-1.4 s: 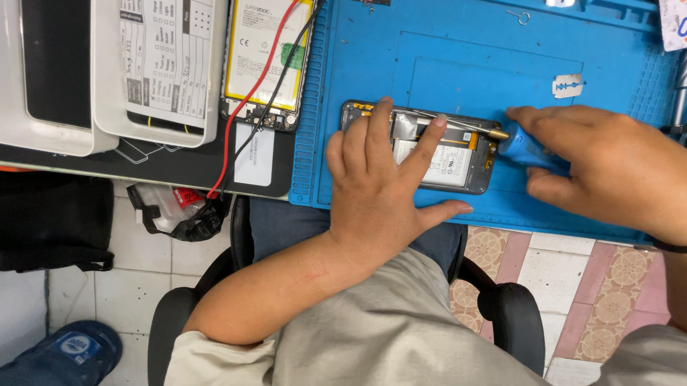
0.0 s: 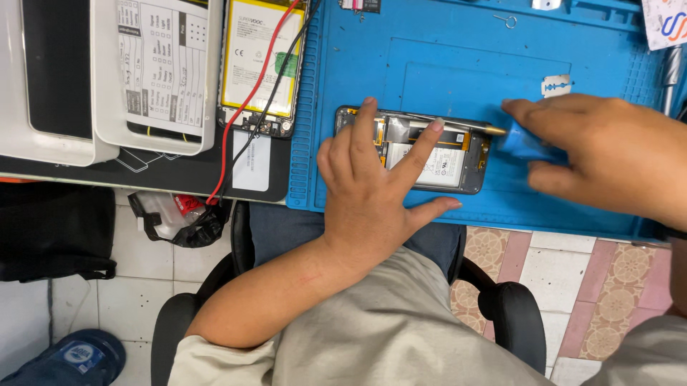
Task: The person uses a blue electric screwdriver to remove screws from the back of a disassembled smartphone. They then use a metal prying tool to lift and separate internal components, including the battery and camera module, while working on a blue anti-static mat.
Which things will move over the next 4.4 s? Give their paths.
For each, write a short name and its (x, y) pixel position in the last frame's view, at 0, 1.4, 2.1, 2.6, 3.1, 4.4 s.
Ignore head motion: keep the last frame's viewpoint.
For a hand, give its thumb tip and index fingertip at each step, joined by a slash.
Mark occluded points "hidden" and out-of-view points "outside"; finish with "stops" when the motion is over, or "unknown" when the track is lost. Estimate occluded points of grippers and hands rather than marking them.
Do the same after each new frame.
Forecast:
blue electric screwdriver: (523, 140) (502, 231) (569, 235) (605, 200) (641, 166) (665, 175)
opened dark smartphone with white battery: (412, 150) (404, 146) (404, 146) (404, 146) (404, 146) (433, 143)
left hand: (455, 203)/(441, 126) (391, 255)/(391, 241) (206, 261)/(192, 262) (169, 198)/(162, 205) (378, 260)/(374, 236) (501, 193)/(555, 167)
right hand: (536, 173)/(513, 110) (473, 263)/(468, 232) (517, 214)/(521, 191) unknown

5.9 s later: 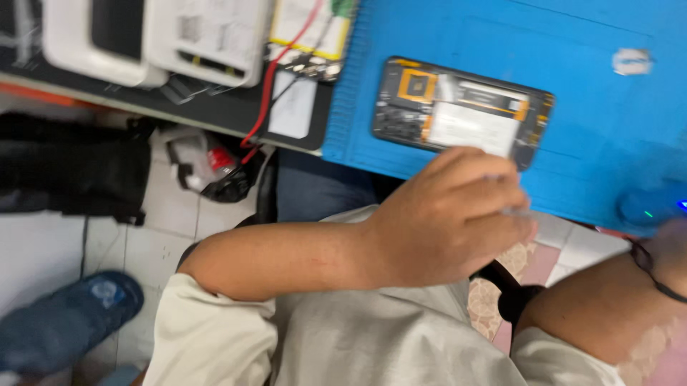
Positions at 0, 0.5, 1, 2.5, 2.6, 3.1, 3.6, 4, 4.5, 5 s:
blue electric screwdriver: hidden hidden hidden (529, 241) (529, 242) (488, 246) (476, 272) (542, 288) (529, 283) (535, 276)
opened dark smartphone with white battery: (463, 114) (463, 114) (463, 114) (526, 108) (525, 110) (534, 109) (536, 110) (540, 106) (511, 120) (508, 122)
left hand: (517, 236)/(523, 221) (235, 150)/(213, 156) (269, 201)/(260, 194) (465, 178)/(452, 18) (466, 175)/(451, 23) (463, 182)/(451, 10) (464, 174)/(435, 14) (512, 233)/(549, 166) (506, 250)/(593, 208) (509, 244)/(593, 207)

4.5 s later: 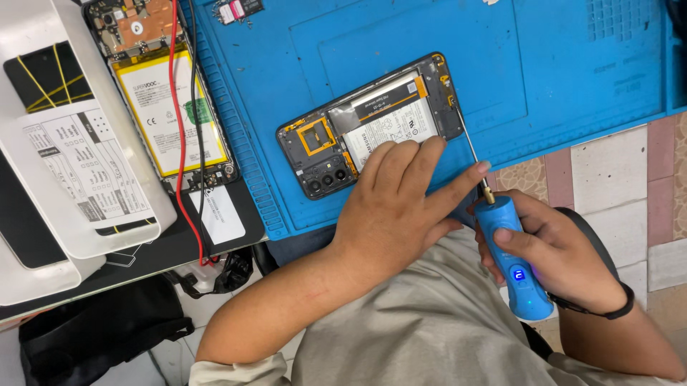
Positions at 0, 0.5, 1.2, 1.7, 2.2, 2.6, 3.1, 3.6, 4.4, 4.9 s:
blue electric screwdriver: (503, 235) (501, 228) (508, 229) (506, 246) (500, 246) (499, 249) (524, 227) (592, 132) (565, 60) (468, 67)
opened dark smartphone with white battery: (370, 125) (370, 127) (370, 128) (367, 128) (367, 130) (367, 130) (365, 135) (365, 135) (363, 143) (360, 146)
left hand: (453, 232)/(487, 163) (453, 223)/(487, 161) (448, 223)/(482, 169) (444, 221)/(481, 177) (443, 216)/(480, 177) (446, 219)/(481, 179) (450, 234)/(464, 194) (352, 219)/(290, 175) (346, 204)/(242, 155) (344, 203)/(228, 158)
right hand: (500, 235)/(483, 225) (491, 224)/(483, 226) (502, 229)/(486, 217) (500, 249)/(485, 236) (490, 249)/(480, 237) (491, 250)/(482, 240) (526, 237)/(507, 205) (558, 161)/(560, 96) (552, 87)/(533, 37) (482, 95)/(447, 34)

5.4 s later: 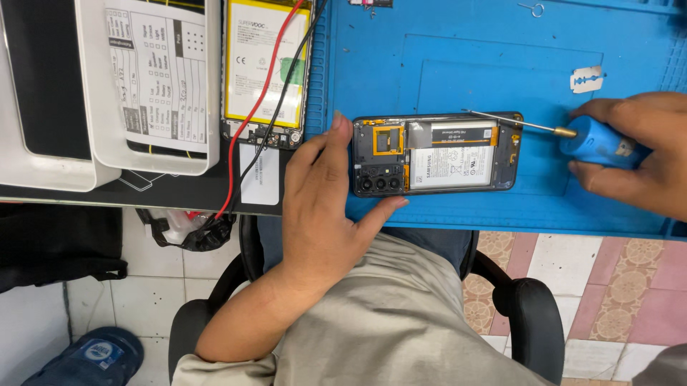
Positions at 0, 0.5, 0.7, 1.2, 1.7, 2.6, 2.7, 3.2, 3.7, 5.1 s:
blue electric screwdriver: (599, 143) (567, 135) (562, 126) (612, 143) (611, 144) (530, 125) (556, 124) (520, 122) (588, 124) (511, 120)
left hand: (398, 200)/(337, 120) (395, 201)/(335, 119) (395, 200)/(332, 119) (394, 200)/(334, 119) (395, 201)/(335, 122) (393, 199)/(325, 118) (393, 199)/(325, 117) (391, 202)/(319, 116) (392, 200)/(318, 117) (393, 203)/(310, 114)
right hand: (578, 164)/(576, 112) (557, 153)/(547, 103) (552, 151)/(542, 98) (612, 175)/(582, 115) (609, 176)/(582, 118) (554, 157)/(523, 90) (568, 158)/(534, 90) (527, 152)/(495, 85) (592, 158)/(557, 93) (515, 148)/(485, 84)

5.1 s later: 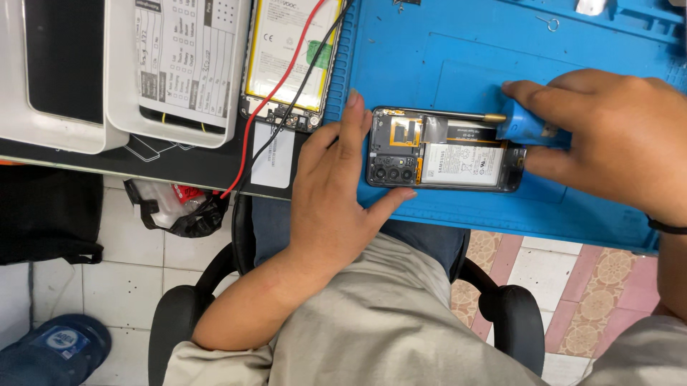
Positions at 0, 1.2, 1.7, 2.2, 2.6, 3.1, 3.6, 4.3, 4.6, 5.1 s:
opened dark smartphone with white battery: (447, 150) (463, 146) (462, 143) (462, 146) (464, 138) (468, 142) (460, 136) (451, 138) stops
metal prying tool: hidden outside outside outside outside outside (656, 128) (502, 86) (492, 93) (452, 94)
left hand: (410, 195)/(348, 94) (417, 189)/(359, 92) (416, 188)/(355, 91) (416, 191)/(359, 91) (414, 186)/(367, 92) (411, 185)/(372, 99) (411, 180)/(361, 94) (409, 180)/(364, 96) stops

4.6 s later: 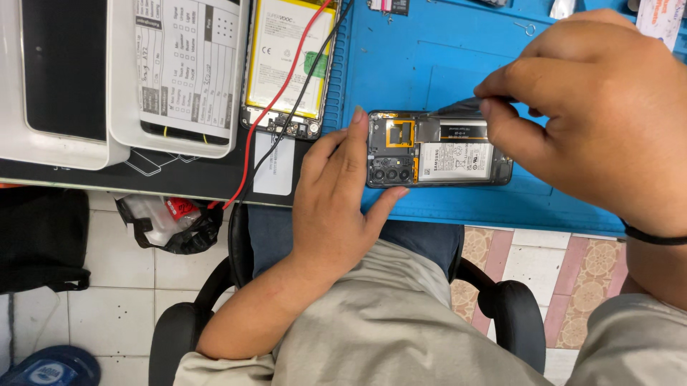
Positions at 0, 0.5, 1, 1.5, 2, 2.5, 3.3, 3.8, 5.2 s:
metal prying tool: (476, 105) (439, 107) (443, 100) (466, 97) (476, 96) (468, 127) (478, 139) (464, 147) hidden
left hand: (402, 190)/(357, 112) (401, 190)/(357, 112) (400, 189)/(355, 111) (403, 193)/(357, 112) (404, 191)/(358, 110) (393, 171)/(376, 143) (412, 190)/(360, 107) stops
right hand: (492, 100)/(490, 90) (459, 104)/(488, 100) (450, 105)/(455, 68) (472, 102)/(451, 48) (469, 116)/(477, 87) (481, 120)/(480, 103) (489, 131)/(508, 122) (477, 142)/(506, 138) (497, 159)/(474, 131)

